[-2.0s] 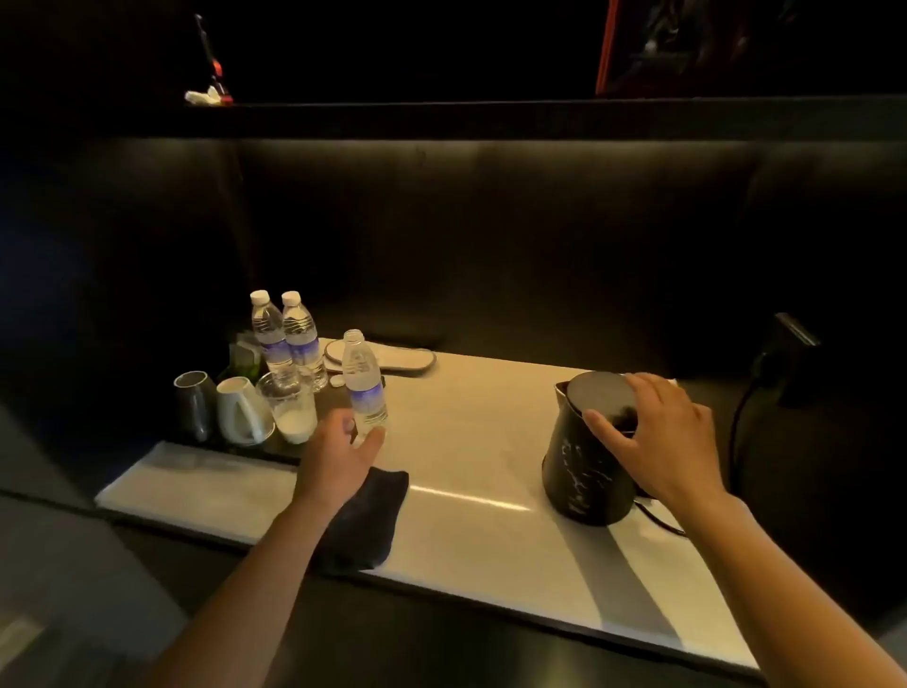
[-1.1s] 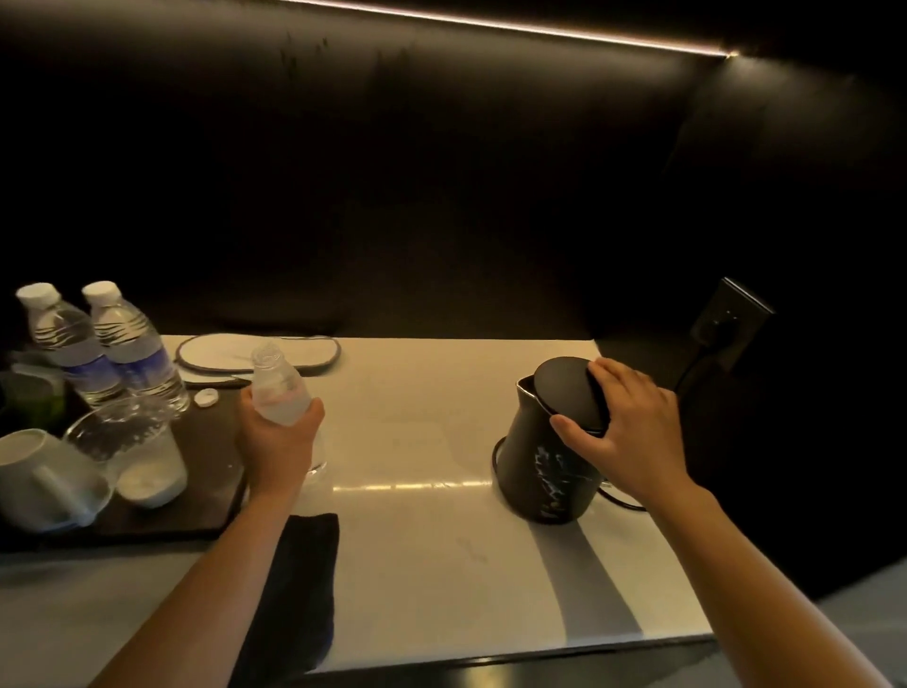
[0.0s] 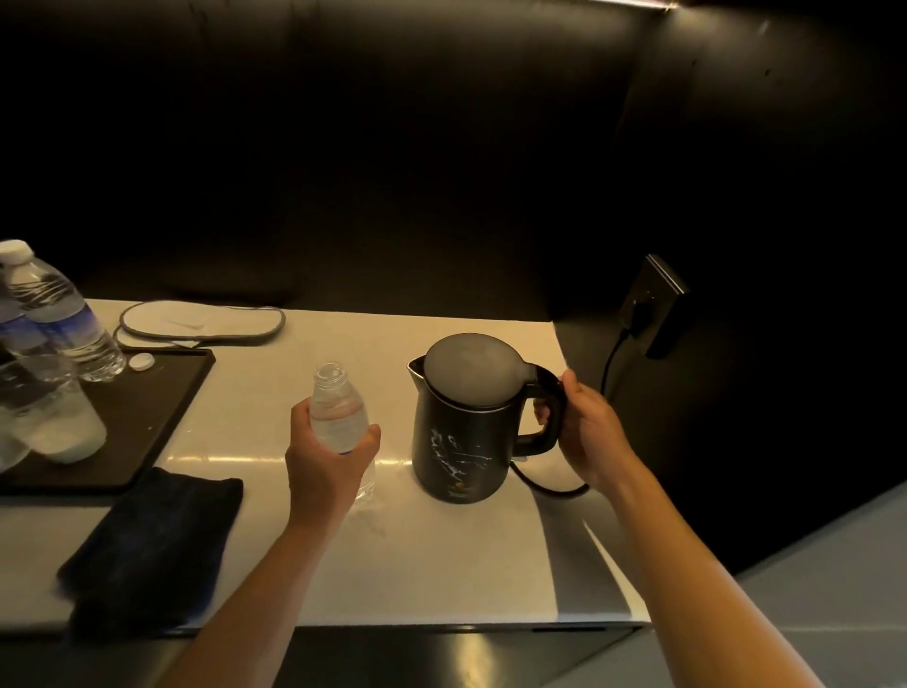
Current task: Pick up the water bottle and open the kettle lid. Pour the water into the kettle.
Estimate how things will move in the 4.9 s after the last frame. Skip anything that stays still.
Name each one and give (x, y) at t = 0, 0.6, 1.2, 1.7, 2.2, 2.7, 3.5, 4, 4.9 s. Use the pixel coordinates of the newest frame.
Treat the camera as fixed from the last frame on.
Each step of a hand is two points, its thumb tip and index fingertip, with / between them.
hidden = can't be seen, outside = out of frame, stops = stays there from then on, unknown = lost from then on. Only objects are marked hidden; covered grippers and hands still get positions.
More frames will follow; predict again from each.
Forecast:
uncapped clear water bottle with blue label: (342, 431) (339, 433) (332, 403) (345, 377) (355, 367) (358, 357) (359, 354) (360, 357) (319, 387)
left hand: (379, 427)/(334, 400) (377, 424)/(324, 401) (373, 402)/(323, 363) (387, 396)/(397, 342) (400, 389)/(410, 341) (398, 384)/(408, 337) (400, 381)/(406, 331) (402, 380)/(407, 325) (345, 380)/(315, 352)
right hand: (565, 373)/(536, 403) (529, 363)/(529, 331) (533, 354)/(529, 330) (541, 354)/(535, 330) (546, 356)/(539, 326) (545, 354)/(537, 325) (543, 356)/(537, 328) (543, 355)/(538, 328) (544, 355)/(533, 336)

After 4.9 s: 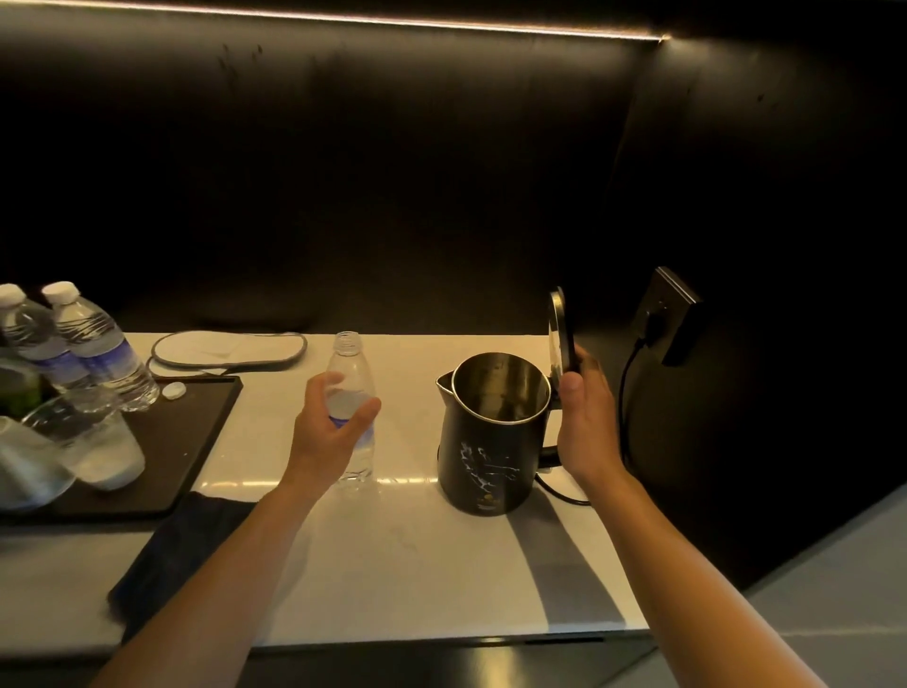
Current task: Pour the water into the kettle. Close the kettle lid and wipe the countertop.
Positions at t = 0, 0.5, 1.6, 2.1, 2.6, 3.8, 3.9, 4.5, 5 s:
uncapped clear water bottle with blue label: (350, 407) (327, 402) stops
dark cleaning cloth: (173, 556) (173, 556) (173, 556) (187, 565) (208, 564) (465, 426) (463, 410) (425, 402) (422, 432)
left hand: (375, 399)/(344, 373) (353, 394)/(310, 368) (443, 419)/(449, 395) (245, 545)/(226, 519) (251, 552)/(244, 531) (442, 434)/(417, 410) (464, 427)/(431, 394) (445, 414)/(437, 391) (434, 418)/(448, 408)
right hand: (567, 367)/(553, 349) (565, 372)/(553, 350) (484, 399)/(515, 347) (474, 394)/(506, 348) (476, 390)/(509, 351) (483, 386)/(512, 356) (483, 387)/(512, 357) (497, 378)/(506, 349) (499, 377)/(494, 345)

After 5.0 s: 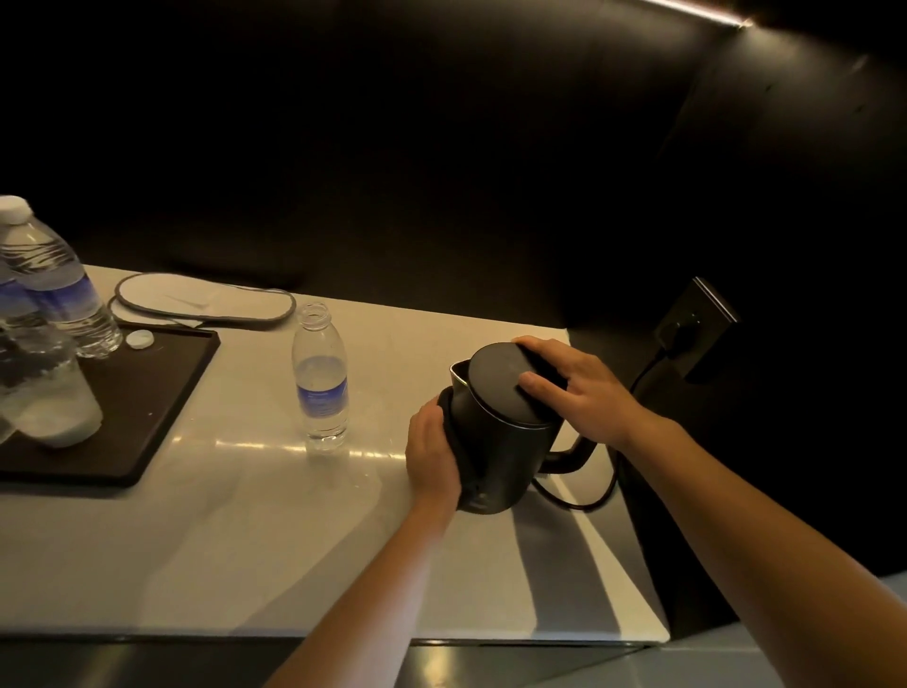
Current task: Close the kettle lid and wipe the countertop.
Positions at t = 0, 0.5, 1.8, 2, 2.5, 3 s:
dark cleaning cloth: (453, 437) (441, 433) (481, 464) (478, 472) (394, 487) (213, 541)
left hand: (439, 407)/(451, 396) (460, 368)/(484, 382) (494, 453)/(453, 432) (468, 466)/(441, 439) (362, 446)/(385, 458) (259, 532)/(258, 484)
right hand: (520, 374)/(514, 337) (519, 363)/(510, 333) (525, 372)/(543, 347) (528, 374)/(542, 348) (538, 366)/(541, 338) (557, 367)/(544, 342)

